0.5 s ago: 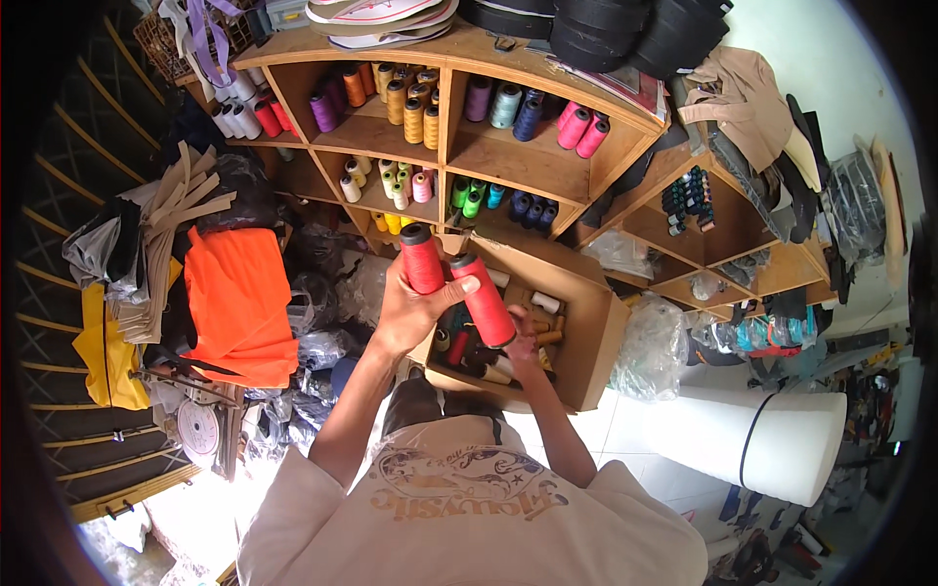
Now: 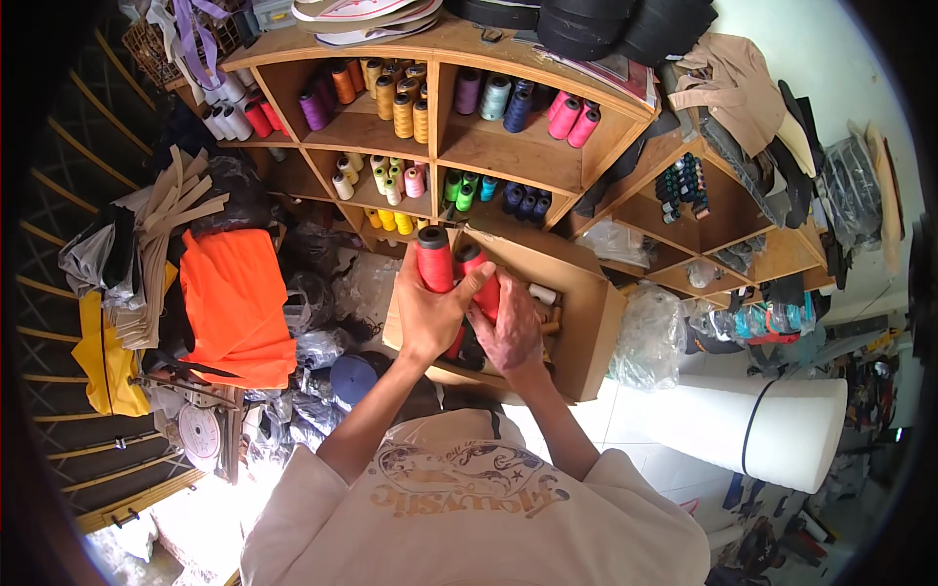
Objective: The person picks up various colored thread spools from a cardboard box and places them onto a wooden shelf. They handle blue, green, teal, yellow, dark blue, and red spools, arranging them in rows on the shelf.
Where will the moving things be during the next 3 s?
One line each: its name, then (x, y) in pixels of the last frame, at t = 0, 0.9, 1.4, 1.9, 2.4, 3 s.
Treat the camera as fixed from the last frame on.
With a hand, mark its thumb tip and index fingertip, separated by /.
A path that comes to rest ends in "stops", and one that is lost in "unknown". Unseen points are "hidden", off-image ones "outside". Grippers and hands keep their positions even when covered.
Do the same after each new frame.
red thread spool: (434, 259) (417, 252) (430, 294) (406, 303) (258, 178) (268, 85)
red thread spool: (481, 283) (478, 283) (481, 298) (449, 299) (399, 290) (422, 288)
left hand: (488, 266)/(454, 252) (475, 265)/(447, 260) (417, 267)/(444, 274) (387, 288)/(414, 275) (262, 170)/(259, 172) (281, 76)/(269, 78)
right hand: (464, 310)/(493, 269) (525, 303)/(524, 293) (499, 306)/(478, 300) (466, 307)/(447, 306) (405, 303)/(401, 296) (426, 299)/(425, 291)

